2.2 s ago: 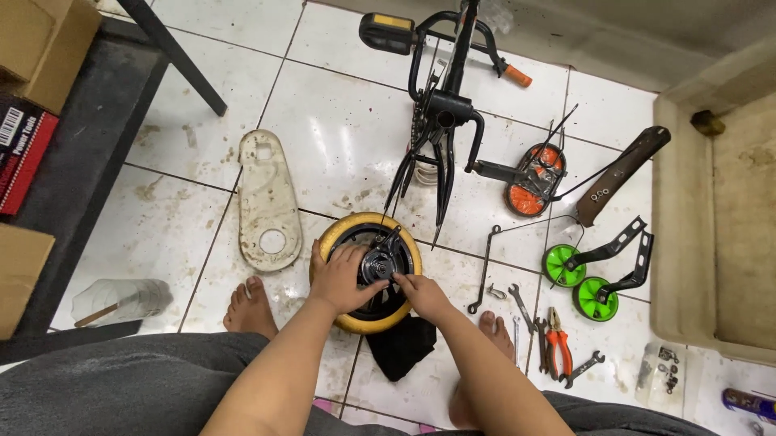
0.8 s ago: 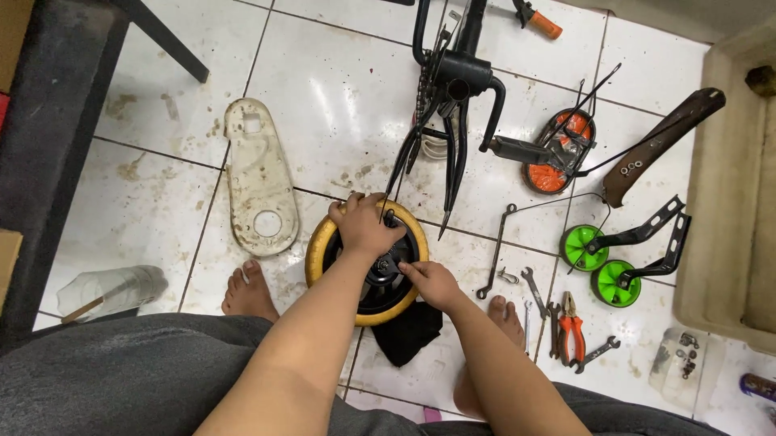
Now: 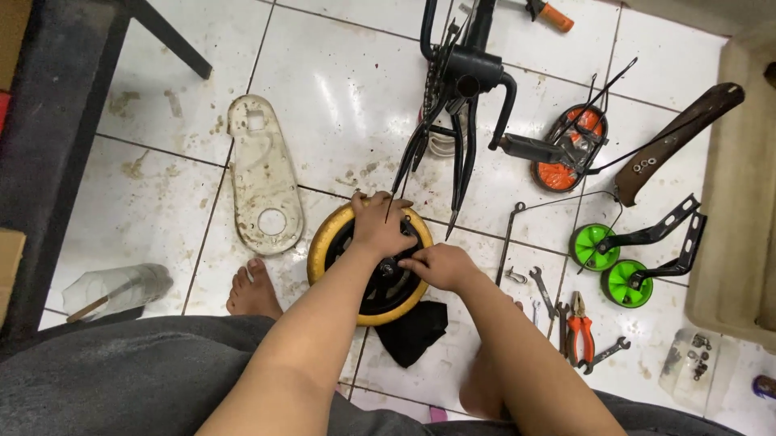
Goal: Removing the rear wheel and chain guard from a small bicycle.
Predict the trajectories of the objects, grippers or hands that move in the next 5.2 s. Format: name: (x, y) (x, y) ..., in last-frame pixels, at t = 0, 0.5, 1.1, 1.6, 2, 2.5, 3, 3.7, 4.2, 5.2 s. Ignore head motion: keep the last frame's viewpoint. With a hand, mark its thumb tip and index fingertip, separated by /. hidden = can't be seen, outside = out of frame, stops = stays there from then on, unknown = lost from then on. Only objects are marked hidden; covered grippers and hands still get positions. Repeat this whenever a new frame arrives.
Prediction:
small bicycle wheel with yellow tire: (370, 263) (370, 266) (369, 266) (369, 268) (363, 273) (358, 281) (358, 279) (359, 257) stops
small steel wrench: (409, 262) (406, 269) (403, 267) (407, 271) (396, 276) (390, 284) (384, 281) (391, 252) (384, 256) (376, 262)
left hand: (414, 234)/(409, 207) (408, 239)/(406, 220) (405, 238)/(403, 213) (402, 227)/(384, 201) (376, 230)/(362, 205) (357, 319)/(374, 259) (351, 322)/(362, 259) (361, 279)/(347, 227) (366, 280)/(346, 231) (372, 278)/(336, 243)
right hand: (401, 259)/(422, 277) (401, 265)/(423, 278) (401, 266)/(421, 276) (401, 267)/(419, 288) (391, 279)/(412, 266) (383, 287)/(402, 268) (377, 287)/(398, 274) (383, 257)/(408, 269) (373, 258)/(397, 277) (363, 258)/(387, 274)

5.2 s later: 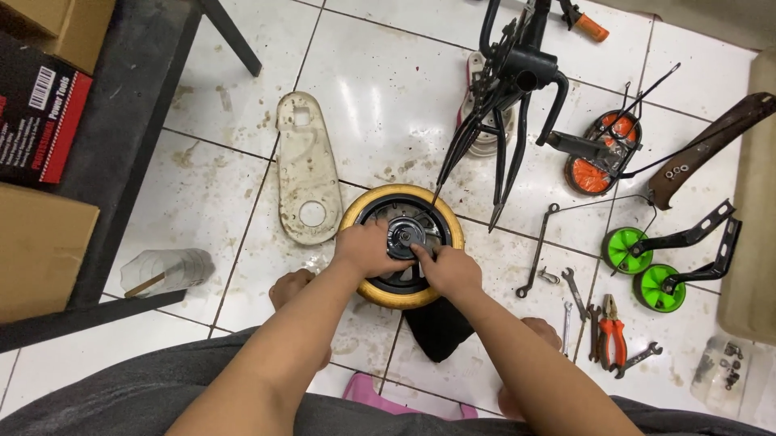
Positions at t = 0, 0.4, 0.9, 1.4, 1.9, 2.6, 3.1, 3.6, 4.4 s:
left hand: (416, 266)/(379, 233) (418, 266)/(379, 232) (415, 246)/(384, 236) (426, 254)/(388, 235) (422, 250)/(387, 234) (414, 254)/(383, 240) (415, 267)/(379, 247) (409, 263)/(376, 246) (410, 260)/(374, 240)
right hand: (412, 244)/(430, 263) (415, 248)/(432, 264) (409, 230)/(421, 255) (426, 240)/(447, 251) (418, 234)/(429, 260) (412, 245)/(421, 268) (415, 253)/(436, 273) (410, 249)/(436, 264) (412, 239)/(438, 256)

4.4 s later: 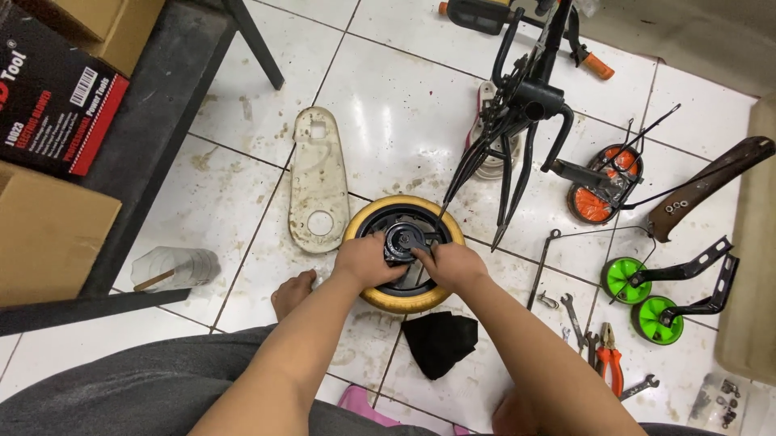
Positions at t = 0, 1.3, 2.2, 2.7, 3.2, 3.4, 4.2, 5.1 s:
left hand: (411, 269)/(378, 248) (420, 267)/(397, 225) (415, 270)/(399, 234) (416, 269)/(401, 233) (415, 271)/(400, 237) (414, 272)/(400, 239) (422, 250)/(394, 222) (430, 271)/(409, 219)
right hand: (414, 249)/(438, 269) (416, 250)/(421, 280) (413, 250)/(427, 278) (416, 250)/(432, 279) (414, 254)/(428, 283) (414, 254)/(429, 283) (415, 244)/(416, 272) (427, 241)/(433, 271)

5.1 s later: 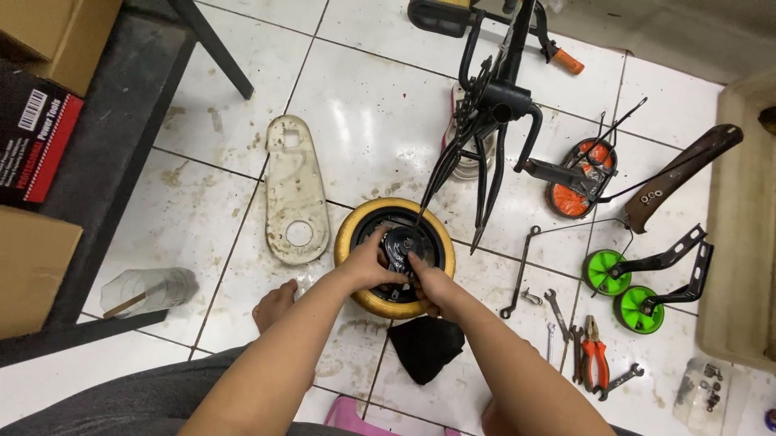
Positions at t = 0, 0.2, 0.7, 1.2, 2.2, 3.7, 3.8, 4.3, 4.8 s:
small bicycle wheel with yellow tire: (394, 257) (395, 258) (392, 260) (392, 266) (395, 269) (405, 273) (412, 281) (421, 288) (419, 287)
small steel wrench: (416, 260) (413, 260) (422, 265) (426, 264) (426, 271) (433, 267) (439, 275) (449, 295) (443, 294)
left hand: (413, 285)/(390, 231) (402, 276)/(384, 232) (399, 278)/(377, 238) (396, 285)/(380, 243) (396, 290)/(388, 244) (400, 296)/(342, 234) (407, 301)/(351, 243) (391, 274)/(346, 273) (415, 307)/(360, 274)
right hand: (410, 253)/(417, 283) (400, 250)/(418, 273) (419, 265)/(423, 264) (424, 267)/(426, 260) (423, 272)/(422, 268) (431, 267)/(439, 272) (437, 273)/(445, 276) (444, 295)/(449, 303) (441, 288)/(446, 295)

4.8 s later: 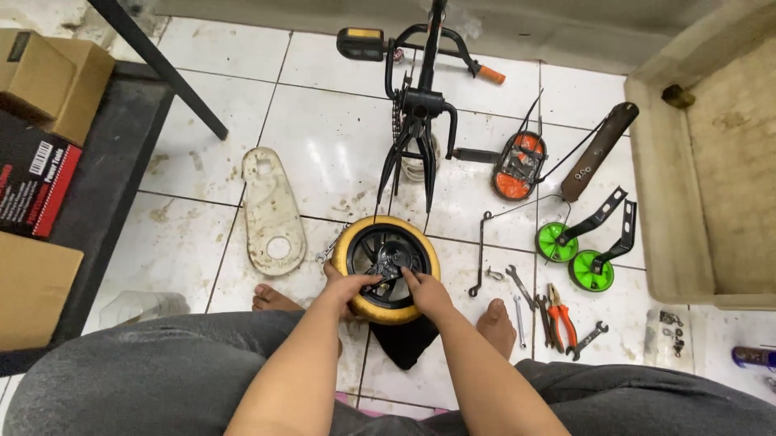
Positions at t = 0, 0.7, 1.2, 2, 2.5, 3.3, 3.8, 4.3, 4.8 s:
small steel wrench: (410, 274) (410, 266) (406, 265) (411, 249) (407, 254) (407, 256) (408, 253) (396, 253) (391, 257)
left hand: (380, 281)/(332, 265) (370, 271)/(333, 237) (370, 254)/(343, 228) (368, 225)/(342, 218) (356, 226)/(351, 220) (383, 269)/(381, 250) (362, 224)/(355, 202) (359, 244)/(347, 219) (409, 327)/(365, 258)
right hand: (404, 266)/(414, 277) (404, 264)/(419, 268) (397, 263)/(414, 275) (401, 246)/(420, 237) (396, 250)/(411, 249) (390, 258)/(415, 213) (395, 251)/(409, 244) (377, 250)/(394, 247) (379, 256)/(399, 257)

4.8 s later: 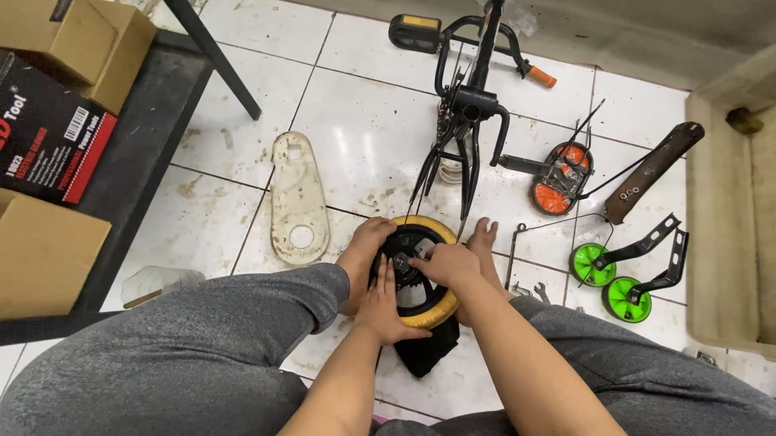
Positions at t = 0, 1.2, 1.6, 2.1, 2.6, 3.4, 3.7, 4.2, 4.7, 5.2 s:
small bicycle wheel with yellow tire: (411, 272) (416, 269) (417, 266) stops
left hand: (430, 338)/(391, 259) (443, 330)/(389, 259) (446, 325)/(391, 257) (446, 329)/(395, 272) (449, 325)/(401, 271) (456, 327)/(403, 270) (427, 259)/(408, 227) (415, 239)/(411, 220) (408, 226)/(411, 219) (434, 238)/(431, 248)
right hand: (407, 261)/(427, 263) (436, 277)/(422, 264) (428, 271)/(422, 265) (457, 234)/(462, 232) (418, 261)/(438, 270) (422, 263)/(438, 285) (422, 265)/(435, 286) (420, 270)/(433, 285) (466, 249)/(476, 242) (467, 238)/(464, 224)

